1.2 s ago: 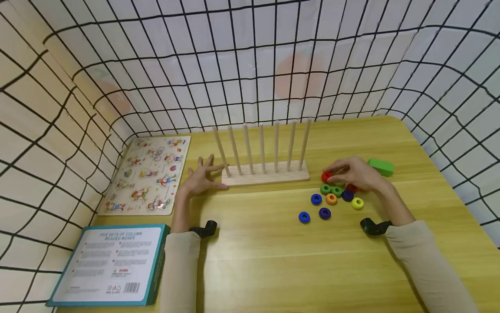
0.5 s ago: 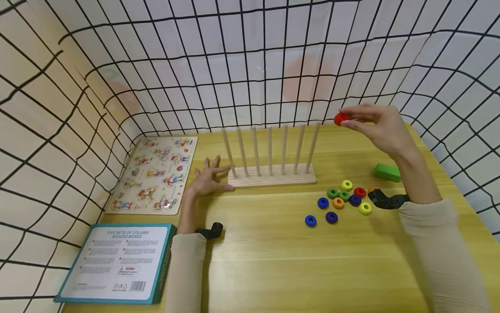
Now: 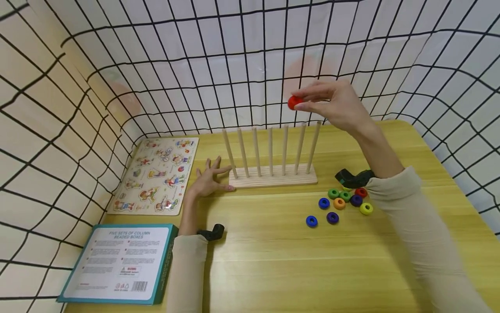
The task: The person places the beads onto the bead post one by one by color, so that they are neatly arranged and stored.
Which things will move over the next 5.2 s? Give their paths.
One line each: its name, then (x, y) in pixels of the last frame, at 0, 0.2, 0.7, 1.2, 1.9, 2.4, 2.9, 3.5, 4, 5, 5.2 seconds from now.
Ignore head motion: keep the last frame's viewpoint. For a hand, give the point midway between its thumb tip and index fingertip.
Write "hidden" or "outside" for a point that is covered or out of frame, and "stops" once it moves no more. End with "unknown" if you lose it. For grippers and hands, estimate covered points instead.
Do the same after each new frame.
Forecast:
red wooden bead: (295, 103) (273, 107) (232, 122) (223, 127) (237, 176) stops
red wooden bead: (361, 193) (361, 193) (361, 193) (361, 193) (361, 193) (361, 193) (361, 193) (361, 193) (361, 192) (347, 156) (343, 147)
right hand: (299, 103) (276, 108) (235, 122) (225, 128) (230, 128) (302, 122) (354, 166) (364, 192) (361, 191) (351, 156) (348, 147)

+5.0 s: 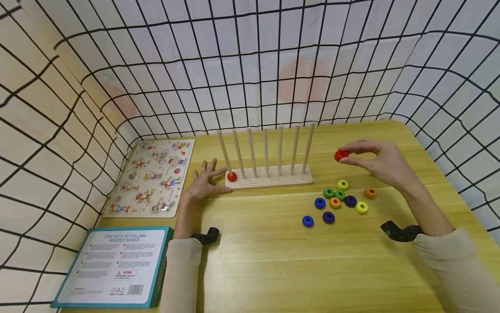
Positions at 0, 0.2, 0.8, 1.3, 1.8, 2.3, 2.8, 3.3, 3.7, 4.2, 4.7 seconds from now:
red wooden bead: (341, 156) (337, 146) (305, 114) (242, 123) (219, 129) (219, 133) (231, 173) stops
right hand: (345, 156) (342, 146) (309, 115) (244, 124) (220, 129) (219, 134) (228, 128) (313, 127) (355, 161) (363, 200) (360, 204)

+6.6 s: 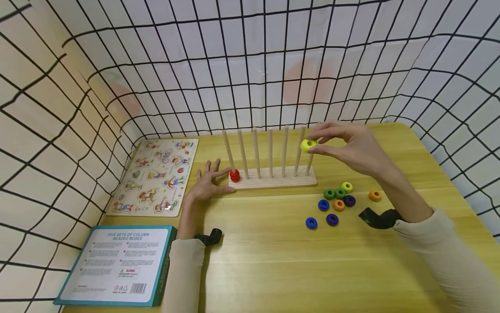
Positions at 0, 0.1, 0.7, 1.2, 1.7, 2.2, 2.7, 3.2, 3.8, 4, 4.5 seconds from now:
yellow wooden bead: (309, 146) (294, 139) (246, 127) (239, 127) (239, 131) (247, 177) stops
right hand: (312, 146) (297, 140) (248, 127) (240, 128) (239, 132) (245, 128) (324, 114) (353, 170) (350, 186) (348, 187) (353, 191)

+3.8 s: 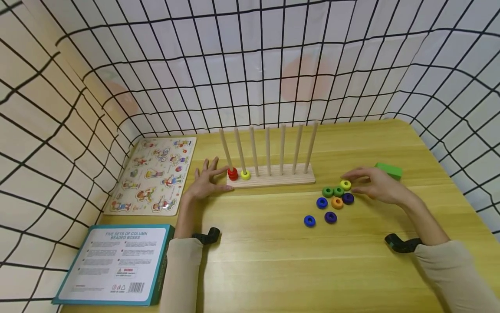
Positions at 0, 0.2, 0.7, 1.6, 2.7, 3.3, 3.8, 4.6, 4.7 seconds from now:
yellow wooden bead: (345, 185) (345, 185) (351, 189) (350, 162) (259, 117) (236, 126) (235, 128) (244, 172) (244, 172)
right hand: (349, 184) (347, 185) (352, 188) (354, 161) (262, 117) (237, 126) (236, 128) (293, 116) (313, 119)

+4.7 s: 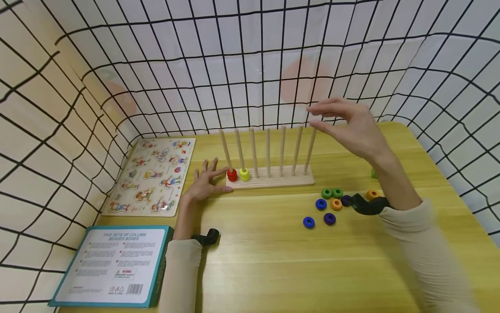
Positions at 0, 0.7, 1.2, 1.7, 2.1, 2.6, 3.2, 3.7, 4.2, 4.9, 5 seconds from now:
green wooden bead: (337, 193) (337, 193) (337, 193) (335, 190) (335, 189) (341, 170) (343, 136) (304, 116) (263, 119) (250, 127) (249, 128)
right hand: (312, 120) (349, 179) (338, 191) (336, 188) (337, 187) (345, 168) (348, 135) (308, 114) (266, 118) (252, 125) (252, 127)

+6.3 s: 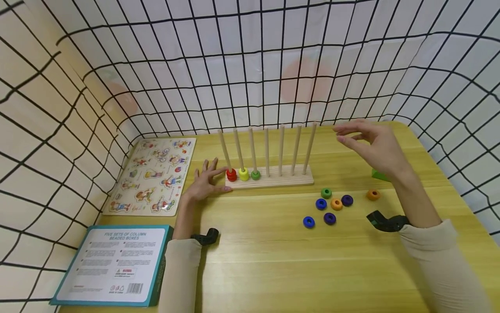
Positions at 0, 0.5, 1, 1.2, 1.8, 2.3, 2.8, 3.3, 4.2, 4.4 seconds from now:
green wooden bead: (327, 193) (327, 193) (326, 193) (325, 193) (327, 194) (329, 191) (327, 177) (309, 158) (249, 123) (248, 125)
right hand: (338, 136) (333, 177) (328, 190) (326, 191) (328, 192) (331, 189) (330, 175) (313, 156) (253, 122) (252, 124)

